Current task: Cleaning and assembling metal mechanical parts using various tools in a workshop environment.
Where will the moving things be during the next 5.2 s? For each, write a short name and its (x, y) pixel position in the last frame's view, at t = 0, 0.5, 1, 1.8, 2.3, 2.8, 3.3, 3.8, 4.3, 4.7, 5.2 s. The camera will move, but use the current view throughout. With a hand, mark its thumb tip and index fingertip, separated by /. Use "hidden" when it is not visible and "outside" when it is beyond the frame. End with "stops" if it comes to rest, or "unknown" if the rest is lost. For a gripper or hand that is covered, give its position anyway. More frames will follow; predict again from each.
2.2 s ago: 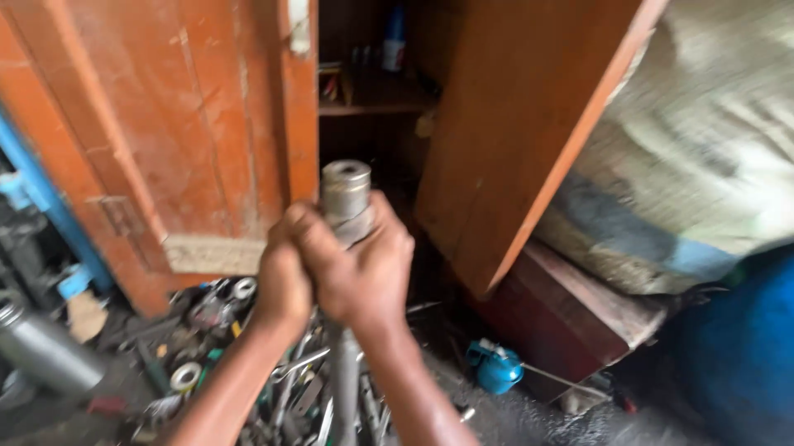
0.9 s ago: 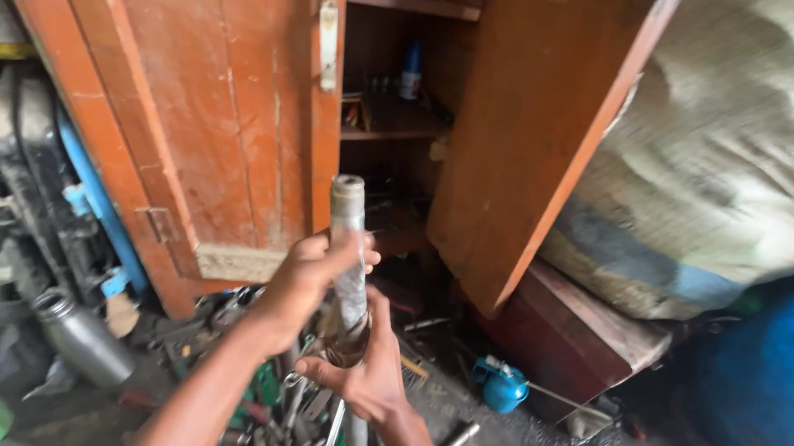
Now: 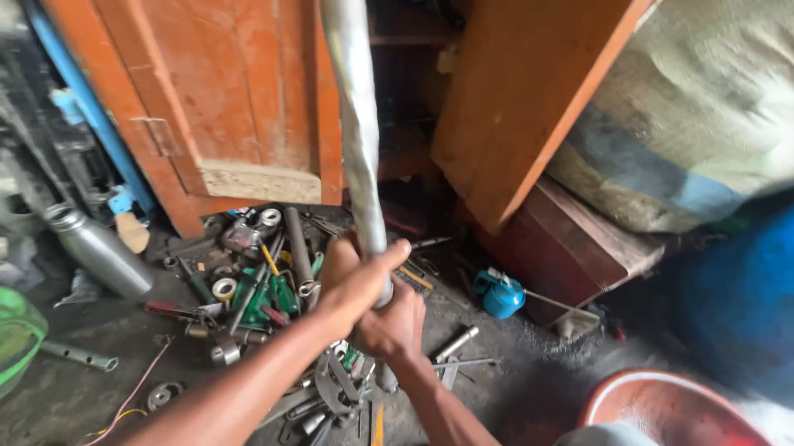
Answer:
long steel tube: (365, 198) (252, 241) (190, 232) (324, 252) hidden hidden hidden hidden hidden hidden hidden
dirty beige rag: (370, 332) (388, 397) (507, 276) (472, 242) (527, 246) (473, 298) (455, 316) (446, 323) (406, 285) (429, 264) (468, 273)
green and yellow screwdriver: (274, 271) (274, 271) (274, 271) (274, 271) (274, 271) (274, 271) (274, 271) (274, 271) (325, 330) (353, 320) (363, 336)
left hand: (402, 241)/(380, 255) (247, 169)/(240, 183) (195, 182)/(193, 187) (366, 271)/(357, 271) unknown
right hand: (351, 303)/(366, 293) (358, 379)/(338, 372) (508, 287)/(489, 271) (501, 216)/(505, 205) (567, 214)/(560, 200) (479, 263)/(470, 252) (449, 287)/(442, 276) (435, 292)/(433, 281) (435, 248)/(419, 249) (443, 221)/(430, 227) (478, 236)/(469, 241)

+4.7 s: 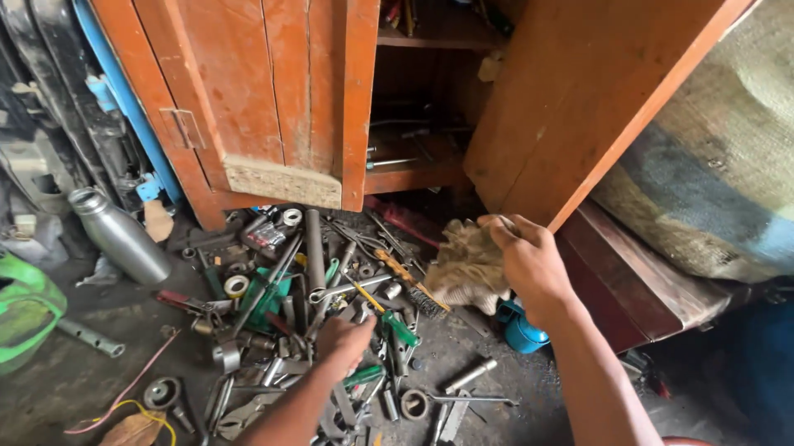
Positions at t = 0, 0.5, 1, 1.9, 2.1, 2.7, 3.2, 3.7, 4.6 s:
dirty beige rag: (469, 266) (514, 282) (454, 264) (459, 265) (547, 260) (388, 291) (389, 338) (445, 334) (495, 359)
green and yellow screwdriver: (382, 311) (392, 327) (405, 342) (419, 325) (410, 313) (396, 311) (370, 291) (367, 307) (362, 279)
left hand: (377, 315)/(359, 336) (395, 322)/(387, 325) (430, 313)/(437, 308) (442, 301)/(433, 322) (430, 287)/(424, 317) (374, 251)/(398, 283) (353, 249)/(370, 265) (356, 259)/(376, 282) (384, 245)/(383, 263)
right hand: (490, 220)/(475, 225) (531, 241)/(518, 245) (476, 240)/(458, 235) (487, 224)/(481, 209) (577, 228)/(551, 231) (378, 289)/(388, 255) (373, 321)/(375, 283) (437, 277)/(454, 309) (480, 330)/(485, 330)

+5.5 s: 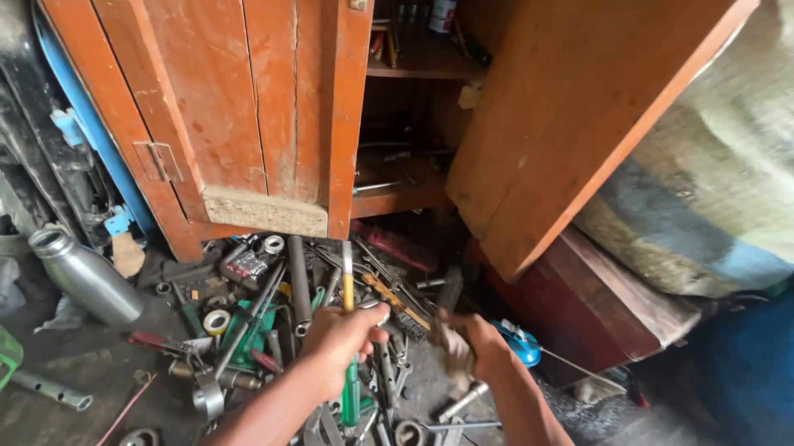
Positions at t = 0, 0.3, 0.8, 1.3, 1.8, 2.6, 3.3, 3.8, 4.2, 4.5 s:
dirty beige rag: (453, 347) (442, 355) (440, 309) (476, 285) (453, 301) (457, 294) (501, 297) (422, 359) (421, 364) (413, 359)
green and yellow screwdriver: (350, 332) (377, 332) (368, 337) (404, 359) (391, 352) (397, 342) (375, 379) (355, 339) (364, 346) (339, 320)
flat steel blade: (449, 301) (425, 286) (419, 286) (437, 327) (428, 294) (430, 287) (416, 351) (410, 286) (412, 299) (410, 288)
left hand: (386, 314)/(378, 327) (419, 310)/(415, 319) (397, 328)/(398, 337) (430, 367)/(423, 371) (413, 355)/(411, 357) (424, 338)/(418, 349) (384, 399)/(373, 404) (396, 358)/(377, 346) (389, 337)/(385, 343) (387, 275)/(371, 310)
right hand: (445, 316)/(440, 331) (430, 301)/(427, 327) (472, 286)/(451, 288) (453, 296)/(461, 283) (428, 319)/(413, 315) (448, 300)/(409, 299) (498, 276)/(485, 264) (412, 321)/(404, 324) (417, 315)/(408, 324) (398, 316)/(397, 327)

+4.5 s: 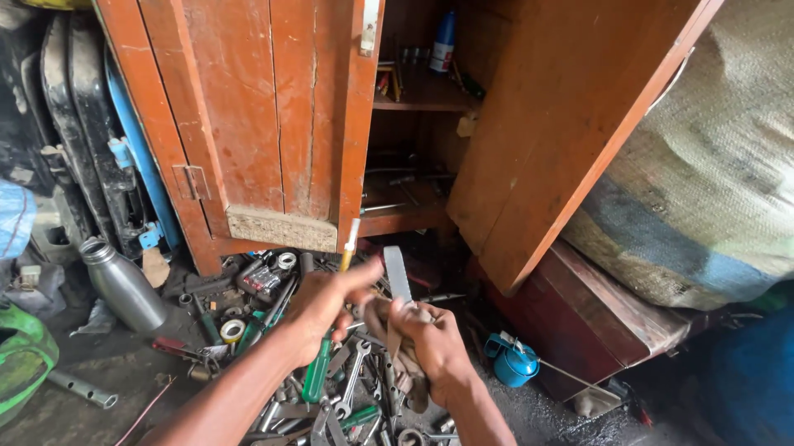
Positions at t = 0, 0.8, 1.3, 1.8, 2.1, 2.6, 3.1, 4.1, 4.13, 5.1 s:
dirty beige rag: (399, 347) (407, 344) (419, 353) (391, 354) (430, 363) (417, 374) (441, 396) (417, 323) (417, 327) (438, 330)
green and yellow screwdriver: (334, 310) (288, 301) (262, 285) (340, 307) (281, 321) (333, 374) (339, 368) (371, 350) (370, 349) (335, 319)
flat steel blade: (398, 285) (331, 291) (345, 332) (366, 288) (293, 299) hidden hidden (348, 412) (345, 414) (311, 378)
silver open-ended wrench: (354, 378) (354, 378) (354, 378) (354, 378) (354, 378) (354, 378) (372, 337) (401, 369) (398, 371) (312, 369)
left hand: (376, 271)/(363, 303) (328, 273)/(325, 285) (287, 250)/(285, 270) (364, 275)/(358, 294) (293, 277)/(290, 276) (356, 361)/(350, 360) (351, 367)/(348, 368) (401, 361)/(398, 367) (401, 357)/(397, 365) (380, 302)/(370, 327)
right hand: (387, 308)/(385, 319) (410, 308)/(400, 320) (415, 321)/(402, 323) (374, 326)/(380, 331) (432, 330)/(434, 331) (422, 333)/(406, 352) (447, 358)/(438, 376) (433, 299)/(441, 291) (433, 297)/(437, 290) (427, 306)/(434, 262)

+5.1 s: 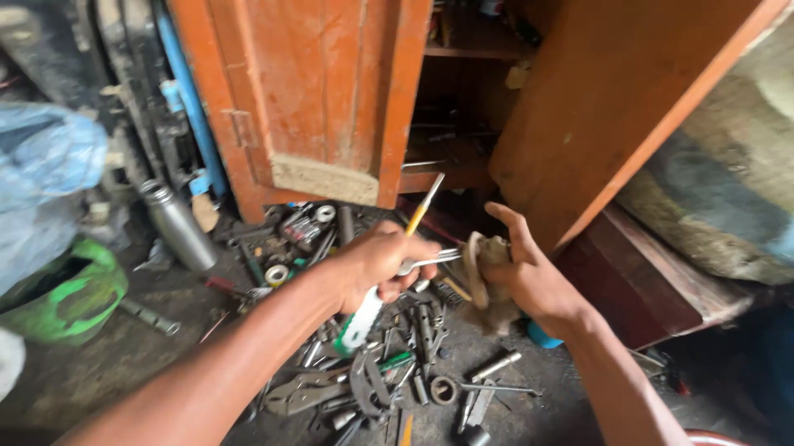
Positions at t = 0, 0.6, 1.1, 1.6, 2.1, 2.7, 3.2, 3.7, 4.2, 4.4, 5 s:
dirty beige rag: (489, 282) (559, 275) (473, 259) (498, 255) (433, 308) (504, 256) (423, 332) (407, 304) (435, 282) (437, 281) (436, 340)
green and yellow screwdriver: (388, 263) (324, 221) (415, 286) (432, 291) (390, 242) (289, 180) (390, 231) (355, 203) (374, 253) (372, 258) (390, 267)
flat steel blade: (365, 316) (312, 267) (399, 343) (381, 324) (362, 303) (303, 228) (376, 299) (375, 262) (383, 293) (382, 289) (396, 313)
silver open-ended wrench: (432, 259) (382, 200) (470, 262) (508, 256) (466, 248) (335, 153) (444, 219) (410, 186) (409, 248) (413, 254) (440, 269)
left hand: (434, 248)/(423, 273) (374, 194)/(368, 213) (461, 287)/(454, 291) (480, 295)/(477, 294) (445, 229)/(411, 249) (310, 131)/(313, 141) (434, 217)/(431, 234) (397, 178)/(403, 188) (389, 193)/(400, 223) (382, 202)/(399, 226) (410, 201)/(433, 242)
right hand: (480, 257)/(489, 214) (594, 270)/(559, 226) (483, 236)/(461, 244) (518, 221)/(502, 237) (433, 262)/(427, 278) (530, 214)/(494, 235) (428, 280)/(426, 294) (435, 253)/(416, 260) (423, 282)/(425, 282) (428, 293)/(428, 303) (417, 283)/(404, 296)

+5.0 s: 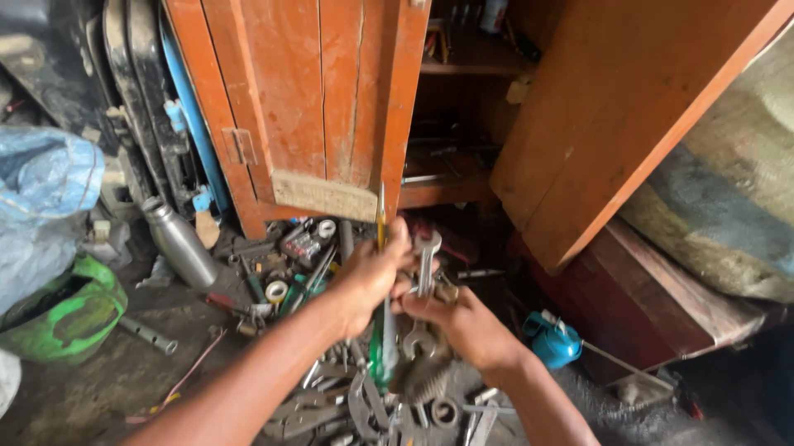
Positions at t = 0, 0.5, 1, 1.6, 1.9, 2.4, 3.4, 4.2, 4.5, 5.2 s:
dirty beige rag: (428, 359) (395, 394) (441, 378) (454, 383) (461, 370) (487, 290) (471, 320) (448, 395) (500, 311) (501, 340)
green and yellow screwdriver: (381, 285) (374, 296) (394, 305) (257, 346) (243, 362) (268, 265) (338, 296) (341, 300) (372, 412) hidden
flat steel blade: (387, 332) hidden hidden hidden hidden (284, 240) hidden hidden hidden hidden
silver open-ended wrench: (423, 291) (393, 308) hidden hidden hidden hidden hidden hidden hidden hidden
red-handled metal band clamp tool: (236, 308) (236, 308) (236, 308) (236, 308) (244, 334) (328, 261) (383, 298) (390, 385) stops
left hand: (401, 218)/(425, 258) (394, 250)/(390, 269) (424, 280)/(423, 296) (287, 326)/(269, 329) (269, 342)/(248, 349) (313, 244)/(300, 251) (383, 277)/(378, 293) (380, 259)/(373, 254) (376, 426)/(377, 418) (420, 435)/outside
right hand: (408, 301)/(396, 314) (369, 347)/(369, 353) (402, 322)/(423, 346) (413, 340)/(433, 348) (443, 310)/(444, 332) (524, 232)/(498, 251) (488, 268)/(463, 276) (414, 383)/(410, 382) (482, 292)/(497, 283) (478, 306)/(487, 300)

